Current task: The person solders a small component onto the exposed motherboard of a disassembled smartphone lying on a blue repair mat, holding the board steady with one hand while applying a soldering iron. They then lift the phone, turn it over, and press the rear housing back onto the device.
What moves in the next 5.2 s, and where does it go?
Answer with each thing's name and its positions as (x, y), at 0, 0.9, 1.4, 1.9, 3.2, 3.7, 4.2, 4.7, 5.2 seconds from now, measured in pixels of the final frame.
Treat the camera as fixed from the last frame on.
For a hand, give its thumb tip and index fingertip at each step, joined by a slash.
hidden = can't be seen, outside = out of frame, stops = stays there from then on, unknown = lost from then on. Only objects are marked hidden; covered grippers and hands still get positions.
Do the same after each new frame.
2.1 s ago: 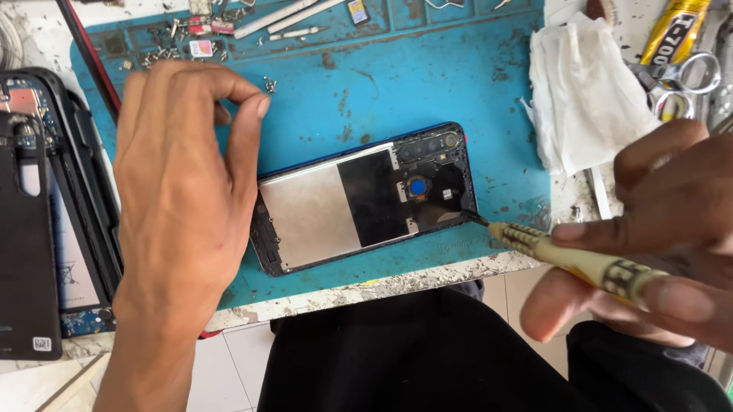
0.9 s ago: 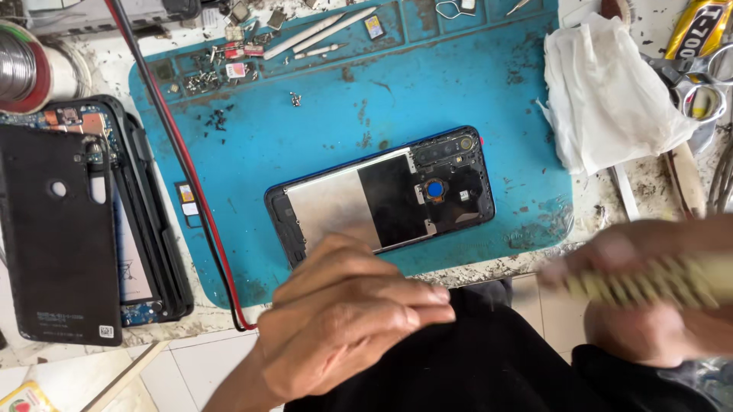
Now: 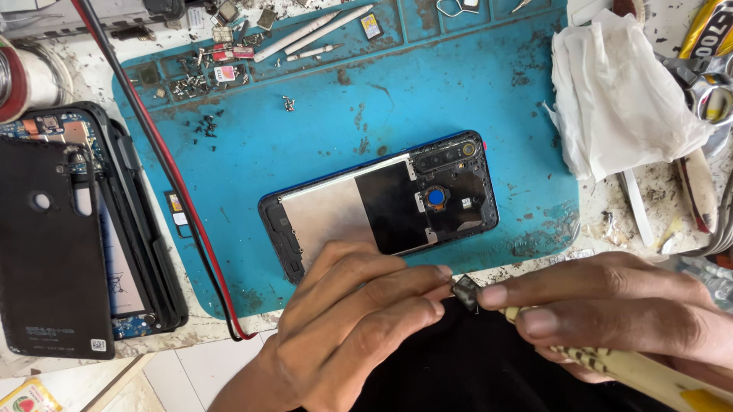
cream and yellow screwdriver: (636, 371) (644, 108) (611, 123) (592, 126) (517, 108) (493, 110) (481, 101) (459, 76) (658, 215)
left hand: (441, 312)/(436, 292) (483, 302)/(452, 227) (478, 308)/(451, 231) (480, 305)/(449, 231) (279, 132)/(262, 96) (294, 104)/(271, 105) (310, 115)/(275, 124) (299, 141)/(272, 138) (376, 269)/(341, 275)
right hand: (563, 309)/(526, 276) (554, 138)/(565, 96) (534, 144)/(535, 98) (504, 142)/(502, 94) (481, 176)/(514, 95) (489, 176)/(543, 71) (494, 151)/(545, 66) (447, 124)/(482, 12) (560, 224)/(525, 184)

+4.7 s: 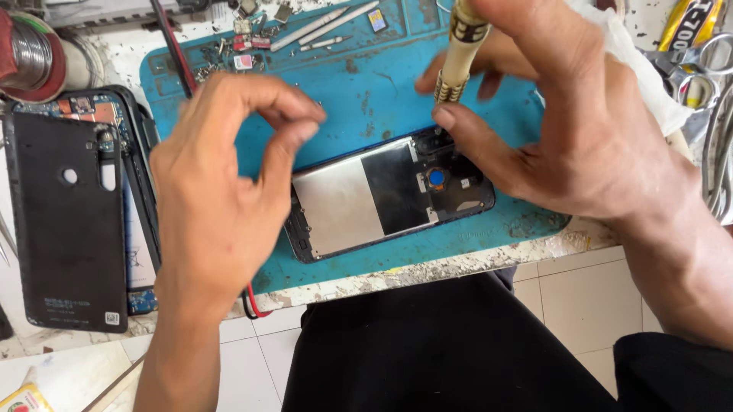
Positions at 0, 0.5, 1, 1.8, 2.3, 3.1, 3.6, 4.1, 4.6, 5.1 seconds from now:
cream and yellow screwdriver: (458, 57) (643, 190) (611, 250) (613, 258) (640, 268) (486, 162) (464, 172) (446, 104) (433, 102) (428, 109)
tiny silver screw: hidden hidden (413, 240) (406, 215) (413, 217) (413, 208) hidden hidden hidden hidden
left hand: (312, 123)/(288, 116) (381, 241)/(350, 238) (377, 234)/(348, 232) (388, 217)/(337, 208) (397, 229)/(327, 227) (410, 222)/(349, 219) (388, 200)/(343, 199) (426, 186)/(431, 204) (453, 194)/(433, 171) (437, 187)/(417, 191)
right hand: (447, 106)/outside (554, 205)/(520, 166) (561, 290)/(515, 215) (479, 204)/(484, 224) (496, 218)/(495, 230) (463, 228)/(438, 189) (445, 220)/(442, 187) (451, 202)/(452, 175) (452, 191)/(441, 181) (448, 197)/(438, 185)

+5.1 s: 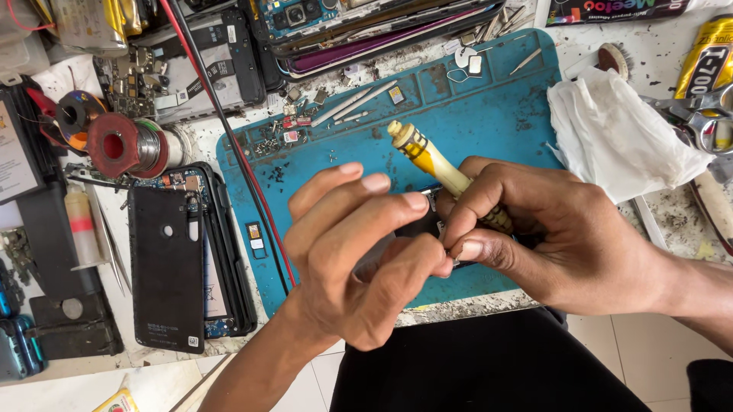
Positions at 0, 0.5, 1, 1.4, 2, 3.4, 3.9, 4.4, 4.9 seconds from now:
cream and yellow screwdriver: (444, 171) (449, 163) (444, 166) (446, 173) (433, 184) (717, 27) (710, 234) (684, 227) (649, 218)
tiny silver screw: hidden hidden hidden hidden hidden (422, 244) (459, 265) (467, 264) (456, 216)
left hand: (454, 240)/(433, 248) (455, 242)/(436, 247) (455, 251)/(443, 247) (445, 259)/(432, 251) (442, 259)/(456, 272) (406, 247)/(363, 243) (435, 266)/(405, 258) (435, 260)/(411, 253) (438, 224)/(408, 212)
right hand: (466, 248)/(456, 237) (463, 242)/(456, 229) (464, 247)/(455, 226) (458, 255)/(449, 234) (472, 257)/(463, 247) (694, 50)/(678, 24) (613, 275)/(577, 214) (582, 263)/(567, 204) (572, 238)/(530, 186)

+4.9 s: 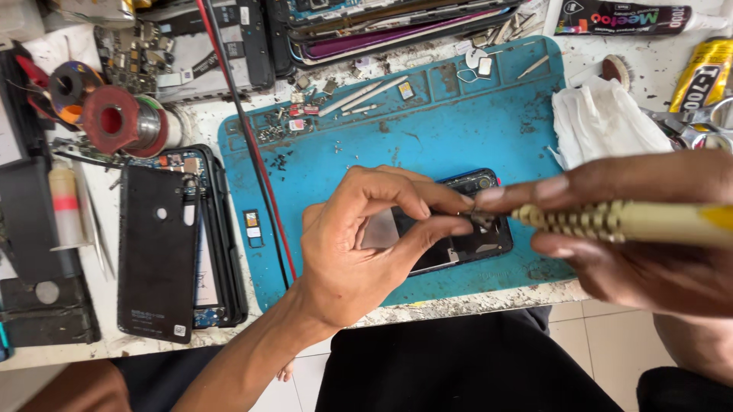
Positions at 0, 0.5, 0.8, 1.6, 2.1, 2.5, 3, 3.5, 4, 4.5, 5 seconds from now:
cream and yellow screwdriver: (647, 222) (619, 172) (603, 156) (571, 179) (569, 181) (541, 214) (480, 173) (459, 161) (476, 170) (477, 159) (451, 153)
tiny silver screw: (462, 213) (453, 198) hidden hidden hidden hidden hidden hidden hidden hidden hidden
left hand: (442, 221)/(415, 206) (452, 208)/(409, 190) (462, 223)/(422, 176) (437, 293)/(430, 216) (410, 284)/(437, 217) (398, 279)/(436, 209) (328, 188)/(330, 167) (352, 165)/(333, 167) (364, 159)/(333, 173) (392, 187)/(355, 181) (395, 208)/(357, 188)
right hand: (572, 239)/(535, 187) (552, 198)/(574, 157) (541, 188)/(559, 153) (523, 204)/(539, 163) (527, 207)/(527, 159) (503, 213)/(496, 169) (474, 214)/(480, 150) (459, 209)/(485, 119) (472, 205)/(497, 130) (458, 204)/(501, 107) (447, 194)/(460, 111)

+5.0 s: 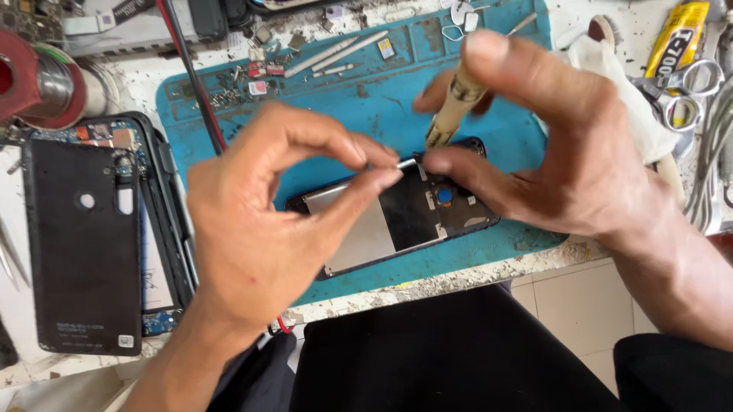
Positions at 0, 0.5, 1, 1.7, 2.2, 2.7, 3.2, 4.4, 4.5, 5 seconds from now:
cream and yellow screwdriver: (451, 111) (622, 150) (593, 167) (598, 182) (659, 164) (647, 228) (664, 256) (604, 227) (579, 225) (579, 236)
left hand: (387, 177)/(345, 154) (420, 212)/(387, 187) (412, 199)/(381, 180) (433, 220)/(392, 147) (448, 306)/(451, 212) (462, 303)/(451, 206) (465, 296)/(448, 209) (338, 136)/(329, 118) (339, 140)/(335, 120) (398, 185)/(392, 174)
right hand: (438, 161)/(475, 55) (560, 184)/(543, 144) (517, 189)/(492, 139) (500, 207)/(466, 139) (599, 188)/(599, 164) (580, 238)/(562, 196) (593, 258)/(579, 219) (567, 262)/(574, 207) (561, 263)/(571, 206) (565, 292)/(569, 210)

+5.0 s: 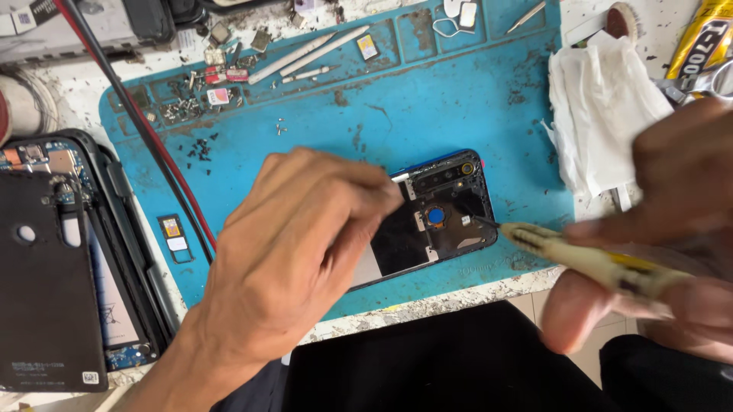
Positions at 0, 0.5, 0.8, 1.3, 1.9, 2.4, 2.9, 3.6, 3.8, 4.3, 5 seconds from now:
cream and yellow screwdriver: (584, 261) (586, 256) (559, 204) (640, 285) (587, 317) (655, 220) (637, 159) (600, 174) (607, 154) (618, 121) (594, 113)
tiny silver screw: hidden hidden hidden (450, 270) (435, 246) hidden hidden hidden hidden hidden hidden
left hand: (383, 208)/(374, 203) (415, 231)/(411, 216) (433, 256)/(409, 238) (440, 267)/(425, 255) (428, 254)/(414, 236) (440, 262)/(422, 196) (448, 280)/(430, 212) (399, 217)/(394, 181) (256, 123)/(254, 122) (283, 144)/(271, 132) (298, 149)/(271, 139)
right hand: (567, 322)/(575, 231) (524, 274)/(545, 226) (519, 230)/(556, 194) (569, 307)/(562, 253) (551, 307)/(494, 258) (561, 216)/(559, 182) (558, 150)/(593, 138) (547, 194)/(528, 168) (569, 173)/(546, 155) (588, 139)/(567, 124) (574, 132)/(558, 131)

